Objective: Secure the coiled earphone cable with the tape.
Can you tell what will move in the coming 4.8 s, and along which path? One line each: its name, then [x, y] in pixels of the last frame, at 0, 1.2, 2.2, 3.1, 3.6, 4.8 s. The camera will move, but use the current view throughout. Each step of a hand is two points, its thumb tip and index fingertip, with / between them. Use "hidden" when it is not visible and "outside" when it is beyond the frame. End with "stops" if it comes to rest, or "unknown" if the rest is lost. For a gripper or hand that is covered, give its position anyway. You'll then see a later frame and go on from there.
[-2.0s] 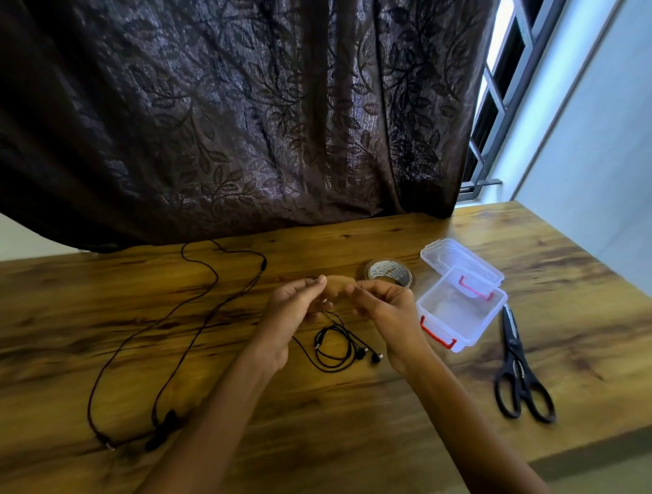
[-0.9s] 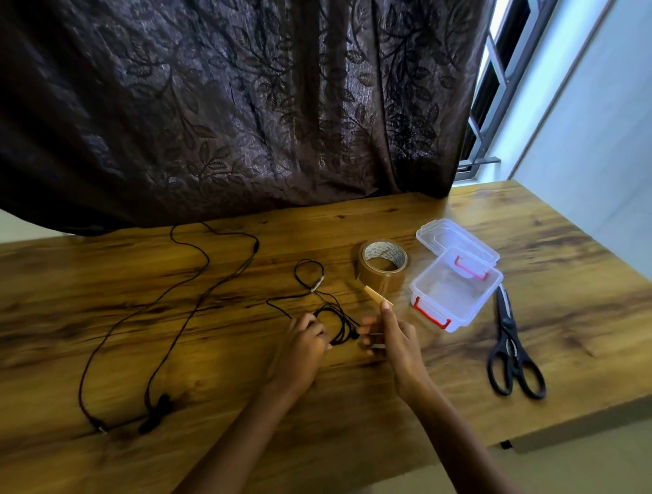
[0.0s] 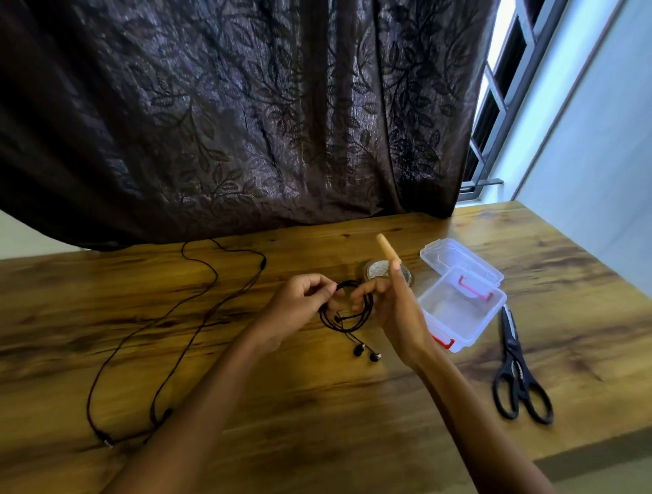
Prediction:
black earphones with silver remote: [345, 307] [306, 182] [339, 242] [332, 217] [314, 238] [334, 246]
strip of brown tape: [387, 247] [398, 252] [374, 152] [417, 221] [426, 212] [376, 207]
left hand: [337, 282]/[344, 293] [293, 149]/[311, 162] [342, 216]/[352, 232] [311, 189]/[324, 193] [303, 206]/[316, 213] [329, 221]/[339, 225]
right hand: [392, 260]/[348, 301] [391, 267]/[340, 321] [382, 162]/[347, 193] [409, 231]/[354, 268] [426, 226]/[370, 258] [381, 219]/[330, 276]

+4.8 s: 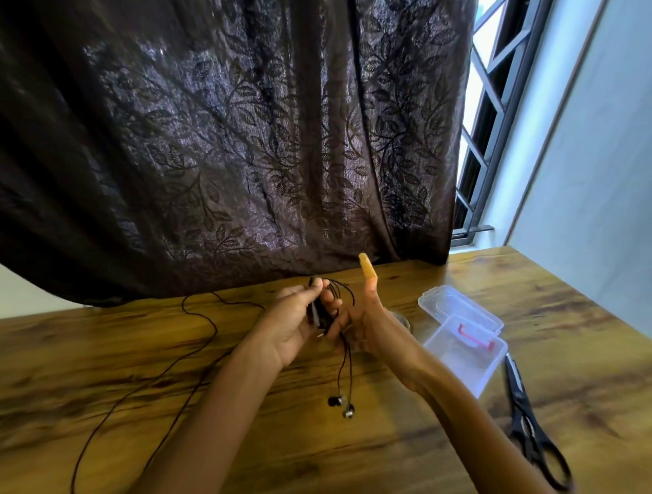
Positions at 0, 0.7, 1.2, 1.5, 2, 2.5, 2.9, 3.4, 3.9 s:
black earphones with silver remote: [329, 306] [334, 312] [344, 324] [338, 315] [342, 297] [336, 308] [341, 314] [340, 321] [342, 332]
strip of brown tape: [367, 267] [418, 297] [399, 288] [383, 300] [370, 324] [367, 315] [382, 280] [384, 268] [374, 263]
left hand: [325, 279]/[334, 282] [320, 286]/[335, 290] [340, 295]/[354, 304] [334, 283]/[349, 293] [341, 266]/[357, 274] [332, 273]/[348, 287] [330, 277]/[347, 290] [327, 286]/[345, 297] [331, 305]/[329, 329]
right hand: [372, 278]/[326, 334] [412, 310]/[371, 353] [395, 298]/[377, 328] [383, 310]/[364, 340] [365, 334]/[309, 354] [373, 329]/[349, 347] [382, 293]/[337, 312] [382, 285]/[333, 307] [378, 273]/[348, 312]

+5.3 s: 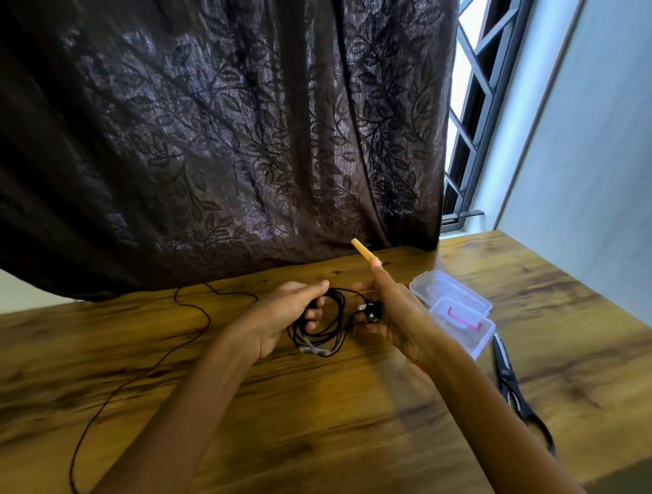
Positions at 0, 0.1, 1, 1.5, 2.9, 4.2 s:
black earphones with silver remote: [321, 321] [324, 317] [334, 319] [336, 324] [345, 316] [354, 314]
strip of brown tape: [364, 251] [369, 248] [352, 238] [370, 246] [345, 322] [363, 281]
left hand: [332, 279]/[322, 304] [332, 278]/[326, 302] [341, 283]/[355, 303] [336, 285]/[350, 310] [349, 274]/[351, 300] [353, 270]/[353, 287]
right hand: [371, 258]/[350, 287] [377, 254]/[355, 282] [360, 246]/[336, 275] [379, 265]/[342, 253] [340, 319]/[366, 241] [374, 286]/[364, 276]

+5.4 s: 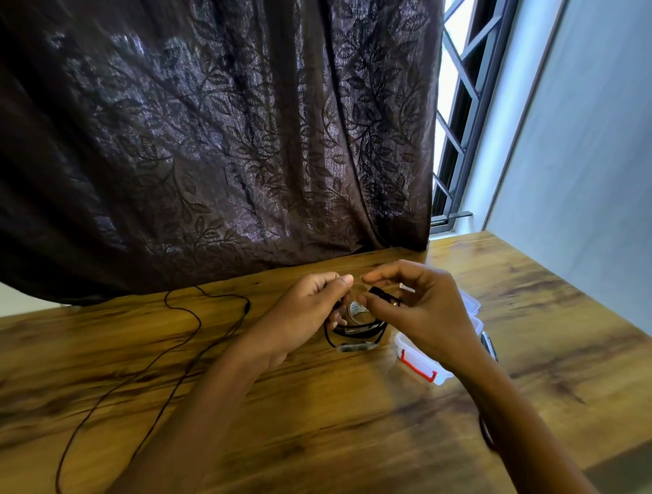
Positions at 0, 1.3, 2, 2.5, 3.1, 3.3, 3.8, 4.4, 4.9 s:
black earphones with silver remote: [357, 320] [368, 315] [364, 315] [367, 318] [370, 320] [370, 316] [358, 333] [351, 397] [348, 402]
strip of brown tape: [359, 289] [373, 284] [369, 285] [366, 289] [369, 284] [373, 283] [356, 306] [347, 375] [343, 383]
left hand: [351, 276]/[357, 306] [363, 277]/[376, 290] [356, 274]/[370, 282] [357, 271]/[365, 295] [358, 276]/[375, 282] [364, 278]/[379, 276] [345, 289]/[358, 292] [340, 385]/[340, 381] [338, 388]/[325, 379]
right hand: [359, 300]/[362, 280] [380, 285]/[386, 281] [386, 293]/[374, 272] [362, 307]/[376, 280] [377, 284]/[377, 280] [381, 279]/[382, 284] [378, 295]/[365, 301] [364, 387]/[363, 382] [364, 388]/[364, 390]

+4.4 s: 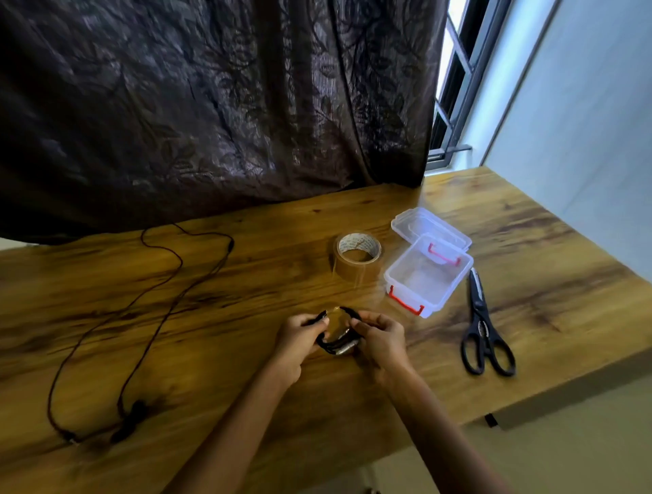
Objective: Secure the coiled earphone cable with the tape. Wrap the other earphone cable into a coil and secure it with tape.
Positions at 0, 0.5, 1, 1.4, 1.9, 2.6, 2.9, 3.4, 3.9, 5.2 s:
all-black earphones: [157, 301] [157, 301] [157, 301] [157, 301] [135, 335] [123, 313] [164, 303] [190, 298] [214, 299] [288, 84]
left hand: [327, 320]/[328, 317] [325, 323]/[313, 315] [281, 308]/[285, 307] [180, 310]/[189, 306] [40, 354]/[57, 346] [121, 345]/[134, 339] [158, 323]/[176, 312] [195, 319]/[213, 307] [216, 271]/[226, 260] [281, 8]/[303, 1]
right hand: [352, 321]/[350, 317] [351, 323]/[351, 324] [345, 299]/[342, 307] [234, 305]/[233, 310] [100, 398]/[135, 394] [130, 353]/[132, 351] [152, 329]/[151, 319] [195, 326]/[190, 318] [220, 288]/[209, 276] [327, 197]/[317, 163]

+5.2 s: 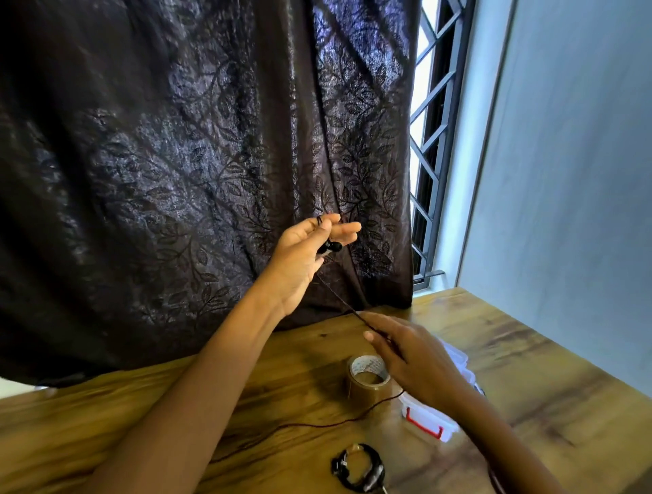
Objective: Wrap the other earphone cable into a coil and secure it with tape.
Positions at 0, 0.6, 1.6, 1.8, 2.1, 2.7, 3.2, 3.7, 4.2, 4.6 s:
all-black earphones: [328, 255] [352, 283] [315, 258] [334, 277] [352, 280] [334, 253] [320, 261] [359, 284] [351, 249] [344, 240]
left hand: [331, 221]/[345, 220] [358, 260]/[388, 279] [309, 226]/[324, 220] [329, 236]/[353, 244] [360, 245]/[391, 285] [325, 214]/[368, 222] [315, 235]/[325, 229] [365, 252]/[389, 279] [354, 209]/[397, 224] [338, 203]/[353, 197]
right hand: [362, 330]/[349, 304] [379, 241]/[374, 227] [345, 318]/[335, 306] [348, 292]/[347, 291] [360, 258]/[366, 250] [361, 290]/[361, 309] [349, 311]/[341, 305] [368, 266]/[380, 259] [396, 240]/[391, 246] [358, 289]/[348, 272]

